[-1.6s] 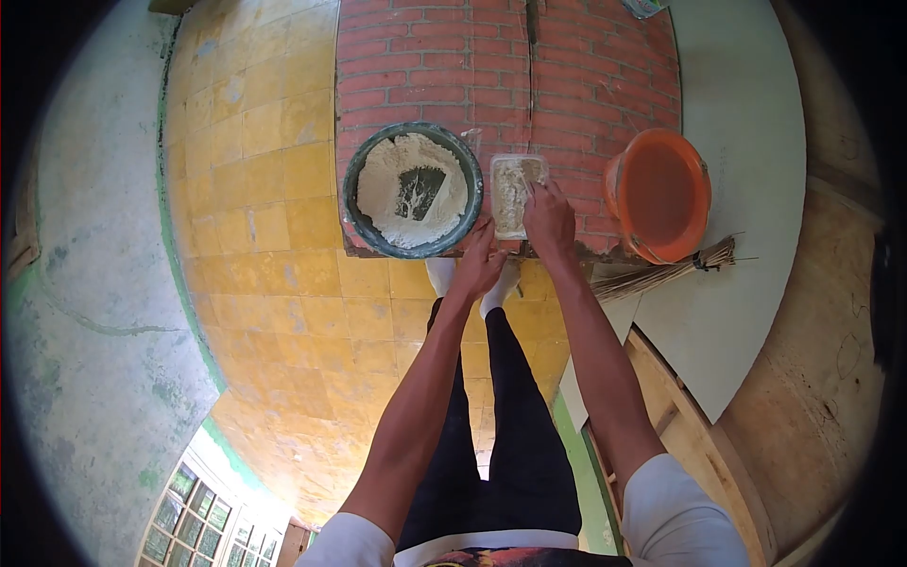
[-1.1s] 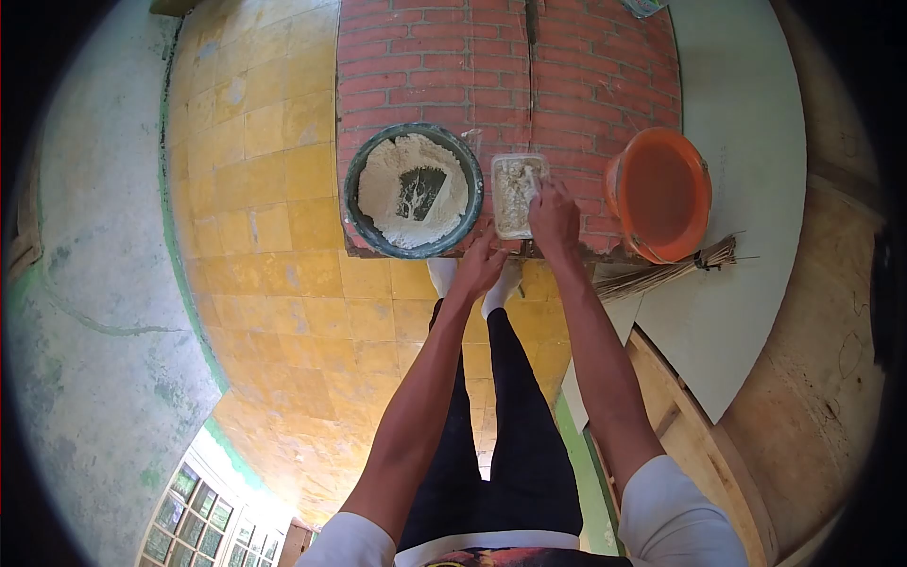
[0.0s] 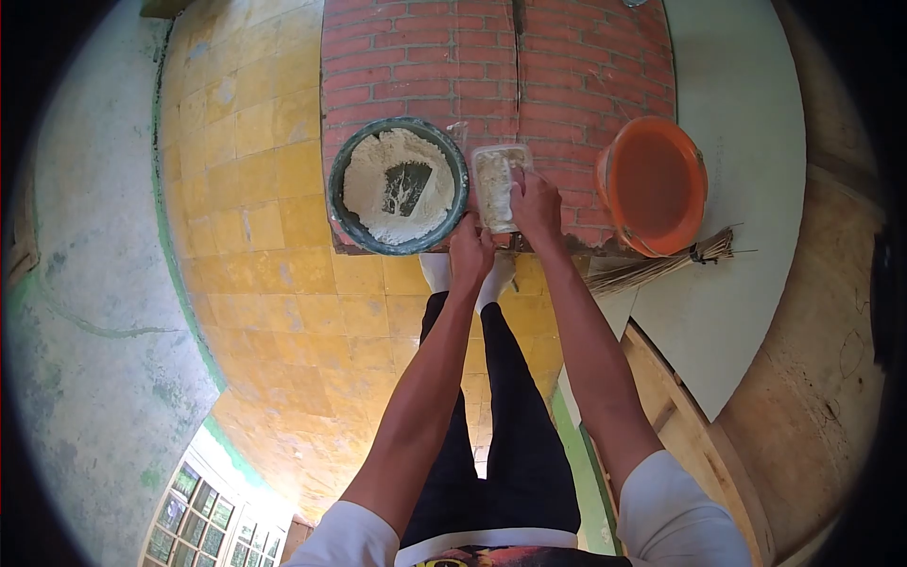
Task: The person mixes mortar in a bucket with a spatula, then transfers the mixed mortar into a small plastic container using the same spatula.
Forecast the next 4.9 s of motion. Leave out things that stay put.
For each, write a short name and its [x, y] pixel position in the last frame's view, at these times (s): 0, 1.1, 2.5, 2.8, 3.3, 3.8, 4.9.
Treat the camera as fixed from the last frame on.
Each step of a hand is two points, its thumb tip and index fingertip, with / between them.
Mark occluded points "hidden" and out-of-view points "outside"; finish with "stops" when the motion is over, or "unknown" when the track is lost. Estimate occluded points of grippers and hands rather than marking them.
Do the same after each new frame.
pink plastic spatula: [516, 176] [503, 188] [497, 190] [502, 192] [499, 180] [497, 193] [533, 185]
left hand: [485, 230]/[480, 220] [483, 232]/[482, 215] [484, 233]/[483, 217] [474, 233]/[480, 214] [475, 229]/[478, 210] [475, 233]/[473, 201] [480, 228]/[482, 212]
right hand: [517, 179]/[518, 175] [505, 197]/[503, 185] [516, 209]/[502, 194] [512, 198]/[509, 189] [511, 178]/[501, 168] [502, 199]/[494, 183] [537, 193]/[536, 174]

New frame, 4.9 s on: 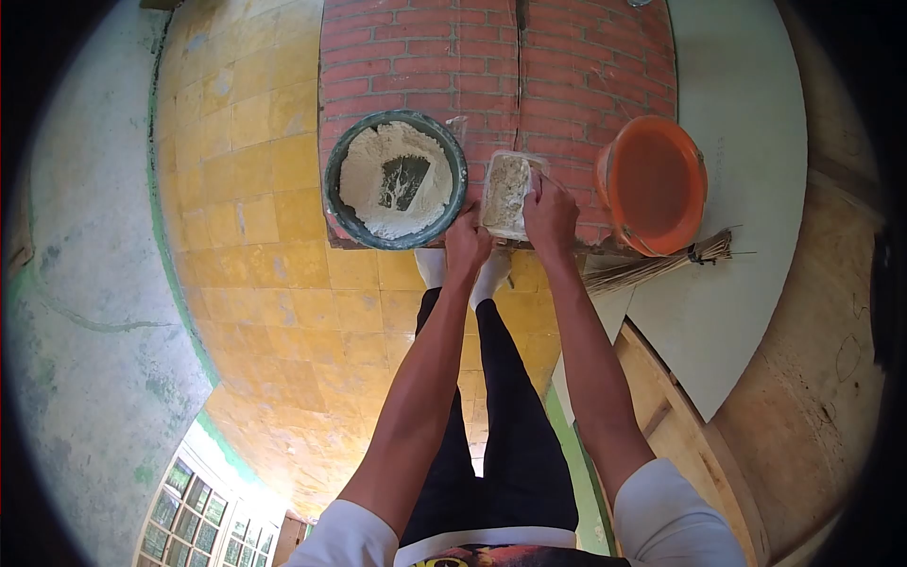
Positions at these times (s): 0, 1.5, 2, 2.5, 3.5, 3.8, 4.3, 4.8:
pink plastic spatula: [533, 181] [521, 191] [548, 185] [549, 194] [519, 211] [537, 197] [531, 197] [539, 197]
left hand: [477, 224]/[480, 208] [487, 224]/[485, 212] [498, 231]/[502, 211] [498, 232]/[507, 219] [500, 230]/[497, 214] stops
right hand: [536, 190]/[536, 170] [527, 192]/[526, 172] [551, 194]/[551, 175] [551, 196]/[551, 193] [526, 197]/[526, 182] [538, 196]/[541, 193] [537, 195]/[537, 178] [547, 199]/[544, 179]

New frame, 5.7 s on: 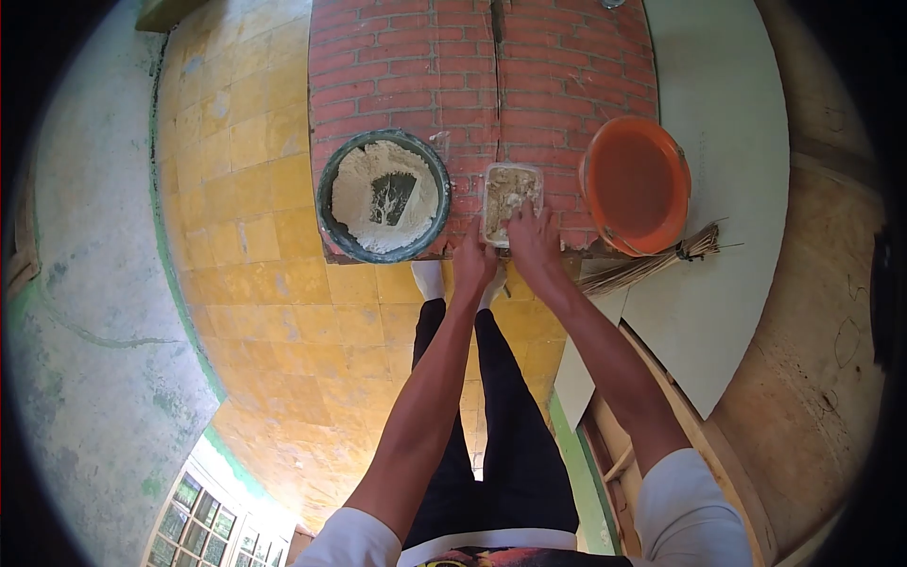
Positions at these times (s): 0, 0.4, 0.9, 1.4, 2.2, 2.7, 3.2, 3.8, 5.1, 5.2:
pink plastic spatula: [519, 210] [551, 237] [532, 220] [543, 208] [547, 210] [538, 203] [526, 206] [493, 200] [503, 213] [512, 202]
left hand: [488, 246]/[478, 216] [485, 239]/[479, 230] [487, 238]/[488, 238] [483, 238]/[487, 236] [485, 243]/[490, 240] [484, 245]/[481, 216] [483, 242]/[484, 221] [486, 234]/[483, 225] [477, 238]/[477, 205] [476, 237]/[476, 205]
right hand: [513, 225]/[523, 218] [527, 264]/[525, 236] [541, 236]/[535, 213] [540, 206]/[553, 194] [549, 213]/[553, 198] [540, 213]/[542, 197] [532, 218]/[529, 196] [496, 214]/[494, 193] [515, 220]/[505, 203] [525, 215]/[516, 196]

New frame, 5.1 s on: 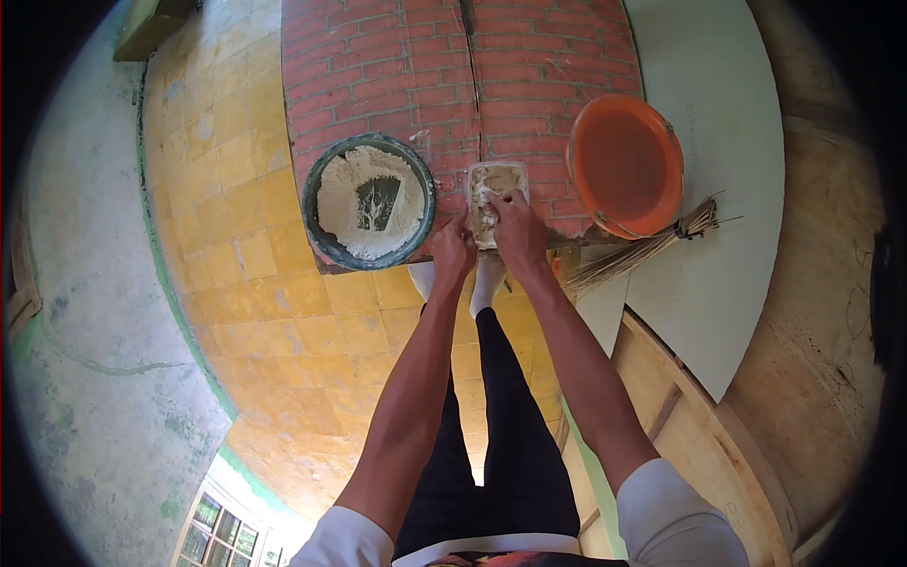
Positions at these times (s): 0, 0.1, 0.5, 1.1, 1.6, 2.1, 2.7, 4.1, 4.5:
pink plastic spatula: [490, 207] [498, 195] [481, 202] [480, 190] [495, 212] [497, 215] [498, 205] [493, 196] [489, 200]
right hand: [503, 213]/[491, 197] [513, 207]/[501, 188] [487, 207]/[480, 199] [488, 191]/[478, 185] [508, 223]/[498, 198] [501, 234]/[496, 226] [501, 206]/[505, 195] [500, 208]/[496, 185] [492, 210]/[494, 199]

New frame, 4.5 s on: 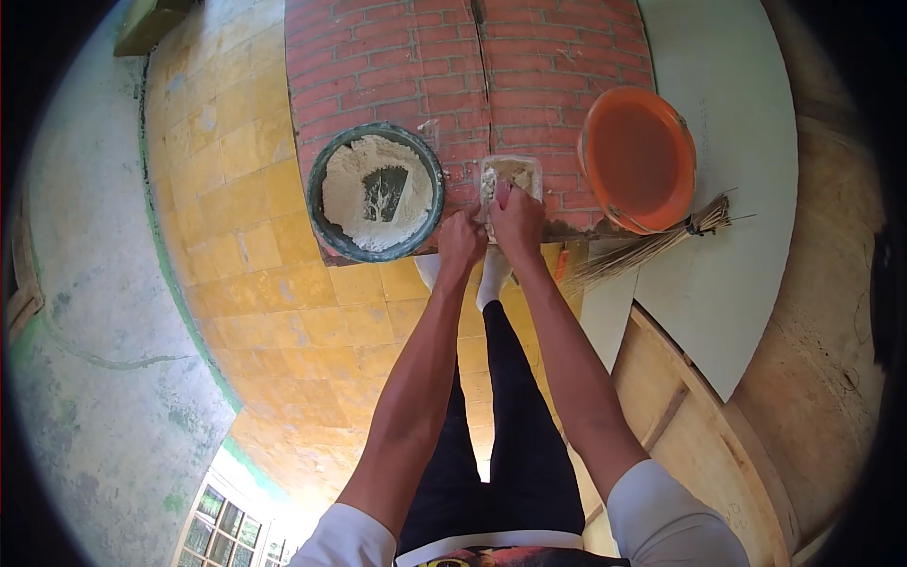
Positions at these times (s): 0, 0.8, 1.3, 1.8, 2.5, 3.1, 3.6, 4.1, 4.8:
pink plastic spatula: [499, 191] [530, 203] [524, 198] [529, 194] [548, 195] [552, 200] [558, 198] [549, 196] [540, 212]
left hand: [477, 224]/[475, 200] [483, 228]/[478, 207] [490, 225]/[478, 197] [513, 232]/[520, 192] [532, 222]/[534, 184] [522, 224]/[525, 189] [518, 243]/[531, 208] [507, 223]/[509, 207] [497, 218]/[493, 213]
right hand: [503, 202]/[504, 190] [525, 204]/[539, 203] [527, 197]/[530, 187] [531, 197]/[531, 188] [546, 192]/[549, 194] [559, 188]/[555, 193] [568, 185]/[563, 188] [555, 186]/[558, 188] [547, 202]/[547, 191]

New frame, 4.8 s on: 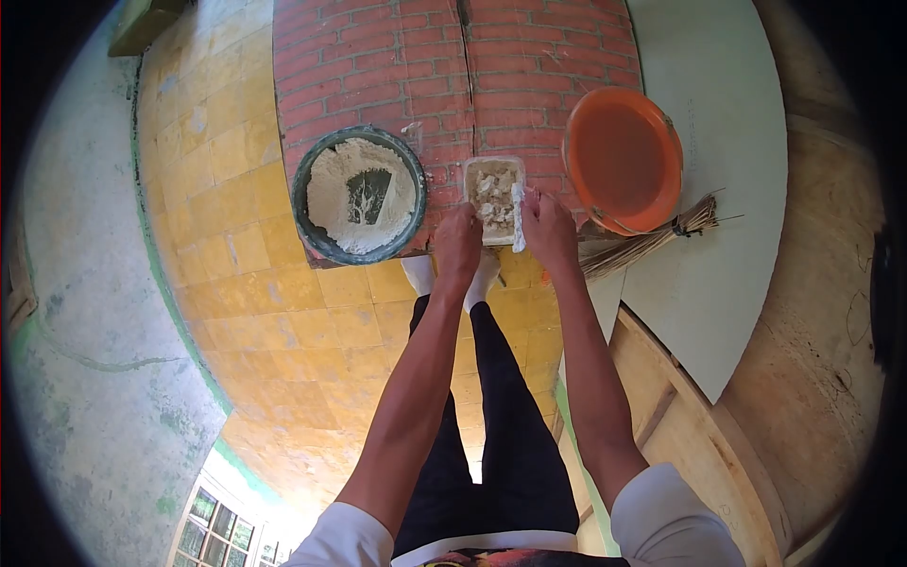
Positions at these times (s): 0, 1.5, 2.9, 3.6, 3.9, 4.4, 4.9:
pink plastic spatula: [522, 214] [522, 189] [490, 196] [483, 200] stops
left hand: [479, 220]/[475, 215] [470, 220]/[464, 214] [495, 207]/[469, 205] [488, 211]/[478, 211] [487, 211]/[477, 212] stops
right hand: [529, 204]/[529, 192] [525, 192]/[523, 177] [602, 151]/[586, 163] [610, 142]/[595, 145] [584, 142]/[568, 158] [505, 187]/[510, 203] [622, 139]/[597, 148]

